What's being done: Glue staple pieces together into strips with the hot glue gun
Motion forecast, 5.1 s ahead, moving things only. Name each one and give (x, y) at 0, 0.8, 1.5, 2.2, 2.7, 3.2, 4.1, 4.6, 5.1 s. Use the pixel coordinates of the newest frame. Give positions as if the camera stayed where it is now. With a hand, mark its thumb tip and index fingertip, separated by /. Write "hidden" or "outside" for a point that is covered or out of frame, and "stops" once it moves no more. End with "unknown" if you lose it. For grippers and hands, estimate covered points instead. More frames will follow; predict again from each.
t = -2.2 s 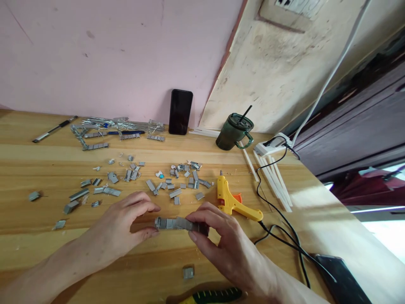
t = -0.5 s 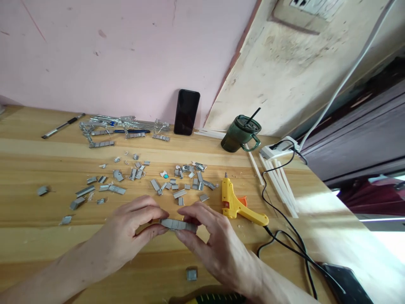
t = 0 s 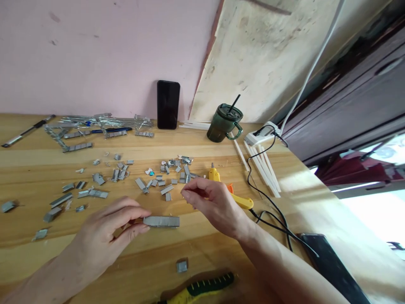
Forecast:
narrow staple strip: (162, 220) (173, 217) (168, 218) (168, 218) (172, 218) (179, 209) hidden (190, 207) (183, 190)
left hand: (147, 219)/(150, 219) (144, 221)/(150, 216) (146, 218)/(150, 217) (148, 224)/(150, 217) (155, 227)/(152, 214) (151, 228)/(150, 211) (139, 250)/(141, 235) unknown
right hand: (184, 192)/(182, 198) (189, 226)/(192, 222) (171, 230)/(173, 223) (172, 223)/(174, 222) (175, 224)/(174, 223) (184, 212)/(181, 211) (181, 232)/(178, 230) (201, 209)/(198, 213) (193, 193)/(193, 195)

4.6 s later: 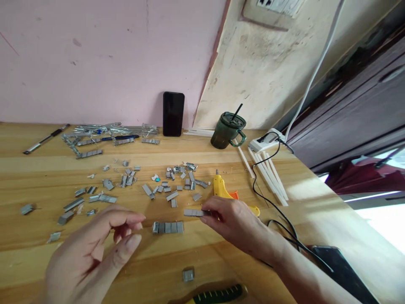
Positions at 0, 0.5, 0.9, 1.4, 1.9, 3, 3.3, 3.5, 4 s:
narrow staple strip: (196, 213) (189, 196) stops
small flat staple piece: hidden hidden hidden hidden (184, 210) (187, 236) (187, 230) (189, 228) (182, 248)
right hand: (206, 216)/(204, 219) (199, 200)/(198, 201) (195, 197)/(197, 197) (172, 207)/(176, 201) (186, 214)/(184, 213) (189, 228)/(192, 242) (188, 223)/(192, 239) (189, 221)/(193, 237) (187, 250)/(189, 258)

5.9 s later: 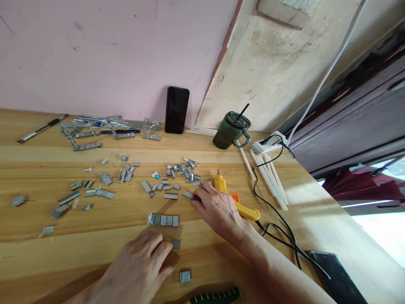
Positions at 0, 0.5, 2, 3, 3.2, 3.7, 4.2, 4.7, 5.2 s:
wide segmented staple strip: (165, 220) (165, 220) (165, 220) (165, 220) (165, 220) (165, 220) (159, 219) (170, 222) (172, 218)
long glued staple strip: hidden hidden hidden (129, 214) (129, 214) (131, 215) (127, 208) (122, 205) (122, 205)
tiny staple piece: hidden hidden (188, 224) (190, 244) (192, 232) (197, 224) hidden hidden hidden
small shiny staple piece: hidden hidden hidden (146, 218) (146, 218) (146, 218) (146, 218) (147, 214) (148, 209)
left hand: (163, 261)/(170, 250) (163, 256)/(169, 254) (165, 247)/(174, 247) (167, 254)/(171, 261) (159, 241)/(163, 241) (129, 218)/(127, 219) (124, 209)/(125, 211) (142, 217)/(144, 219) (146, 212)/(153, 211)
right hand: (196, 198)/(196, 199) (194, 191)/(193, 191) (190, 227)/(183, 225) (189, 243)/(185, 238) (192, 232)/(187, 232) (201, 222)/(197, 225) (166, 225)/(165, 220) (176, 225)/(173, 225) (173, 221)/(170, 219)

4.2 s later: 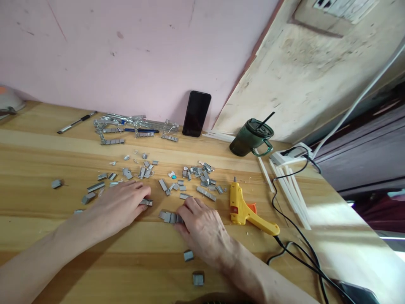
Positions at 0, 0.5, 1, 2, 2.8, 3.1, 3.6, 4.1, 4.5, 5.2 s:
wide segmented staple strip: (173, 218) (184, 222) (188, 219) (186, 224) (186, 230) (185, 229) (181, 227) (185, 223) (188, 215) (190, 216)
small shiny staple piece: (163, 215) (164, 211) (166, 206) hidden hidden hidden hidden hidden hidden (173, 226)
left hand: (142, 203)/(142, 205) (158, 214)/(160, 216) (165, 208)/(170, 209) (164, 217)/(164, 229) (161, 219)/(172, 222) (164, 221)/(174, 221) (159, 214)/(163, 223) (157, 224)/(170, 225) (161, 243)/(167, 256) (173, 229)/(171, 232)
right hand: (180, 225)/(179, 220) (190, 226)/(187, 226) (189, 222)/(187, 219) (191, 230)/(187, 225) (200, 216)/(189, 215) (196, 229)/(176, 228) (191, 228)/(197, 222) (196, 228)/(200, 223) (194, 220)/(198, 215) (186, 225)/(186, 228)

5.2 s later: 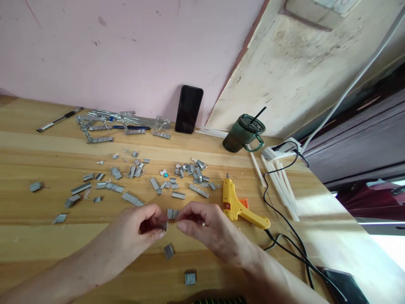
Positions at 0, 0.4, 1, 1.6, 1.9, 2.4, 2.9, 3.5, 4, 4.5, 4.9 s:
long glued staple strip: (133, 200) (133, 200) (133, 200) (134, 201) (140, 200) (149, 219) (160, 226) (170, 232) (172, 235) (175, 230) (172, 234)
small shiny staple piece: (165, 225) (169, 241) (175, 256) (189, 261) (192, 263) (191, 258) hidden hidden hidden hidden hidden
left hand: (164, 228)/(162, 232) (171, 248)/(160, 248) (170, 263)/(163, 261) (123, 200)/(131, 198) (137, 200)/(136, 203) (153, 215)/(162, 214) (173, 224)/(162, 221) (181, 242)/(171, 237) (177, 246)/(169, 242) (178, 236)/(171, 232) (180, 237)/(169, 242)
right hand: (176, 224)/(177, 227) (169, 240)/(170, 249) (177, 251)/(181, 257) (196, 255)/(197, 264) (196, 255)/(197, 266) (196, 249)/(195, 259) (182, 252)/(181, 256) (175, 250)/(173, 256) (180, 247)/(170, 255) (181, 244)/(176, 257) (181, 244)/(178, 267)

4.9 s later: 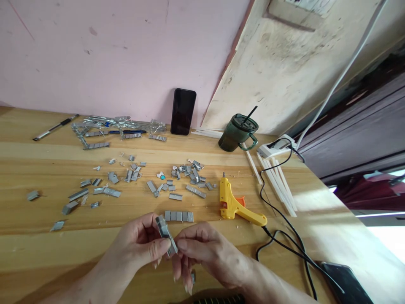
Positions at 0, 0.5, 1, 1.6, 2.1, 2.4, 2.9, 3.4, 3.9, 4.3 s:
long glued staple strip: (166, 236) (174, 231) (168, 230) (177, 246) (163, 248) (159, 239) (165, 263) (171, 271) (174, 267) (173, 264)
square staple block: (192, 277) (192, 277) (192, 277) (192, 277) (192, 277) (190, 278) (195, 270) (202, 274) (197, 273) (190, 271)
left hand: (175, 238)/(165, 244) (180, 243)/(179, 243) (175, 239)/(168, 243) (168, 250)/(178, 224) (166, 248)/(168, 255) (162, 240)/(167, 243) (162, 263)/(170, 266) (162, 274)/(174, 277) (163, 261)/(168, 270) (170, 278)/(175, 272)
right hand: (176, 245)/(175, 268) (175, 249)/(174, 263) (175, 246)/(173, 261) (186, 241)/(178, 277) (186, 235)/(181, 268) (193, 280)/(191, 278) (197, 282)/(192, 275) (211, 276)/(201, 278) (200, 286)/(195, 279) (195, 275)/(188, 272)

